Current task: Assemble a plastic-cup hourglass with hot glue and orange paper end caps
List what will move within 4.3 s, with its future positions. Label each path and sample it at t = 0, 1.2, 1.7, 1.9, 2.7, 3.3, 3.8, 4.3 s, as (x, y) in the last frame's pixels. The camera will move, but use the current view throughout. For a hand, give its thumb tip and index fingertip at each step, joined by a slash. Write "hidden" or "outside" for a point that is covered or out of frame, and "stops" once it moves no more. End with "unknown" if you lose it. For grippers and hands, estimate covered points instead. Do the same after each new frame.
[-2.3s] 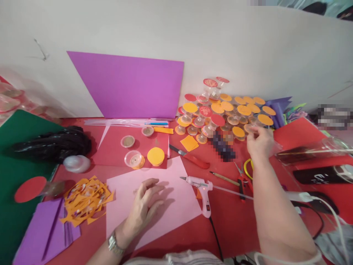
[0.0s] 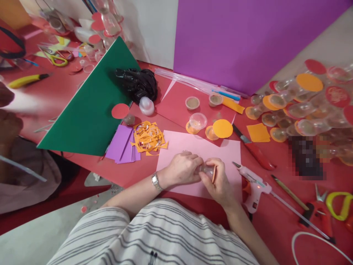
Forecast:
clear plastic cup hourglass piece with large orange cap: (210, 172) (209, 172) (210, 172) (210, 172) (208, 170) (220, 168) (216, 166) (207, 157)
clear plastic cup hourglass half with small orange base: hidden (197, 172) (197, 172) (197, 172) (197, 162) (192, 154) (190, 152) (189, 150)
left hand: (199, 172)/(198, 168) (197, 174)/(197, 172) (198, 177)/(197, 174) (198, 178)/(197, 175) (197, 165)/(195, 159) (197, 160)/(198, 152) (195, 154)/(197, 146) (192, 153)/(196, 146)
right hand: (202, 172)/(206, 166) (203, 174)/(206, 167) (205, 175)/(206, 168) (205, 175)/(206, 168) (199, 170)/(206, 163) (208, 169)/(218, 161) (207, 168)/(216, 158) (200, 159)/(206, 148)

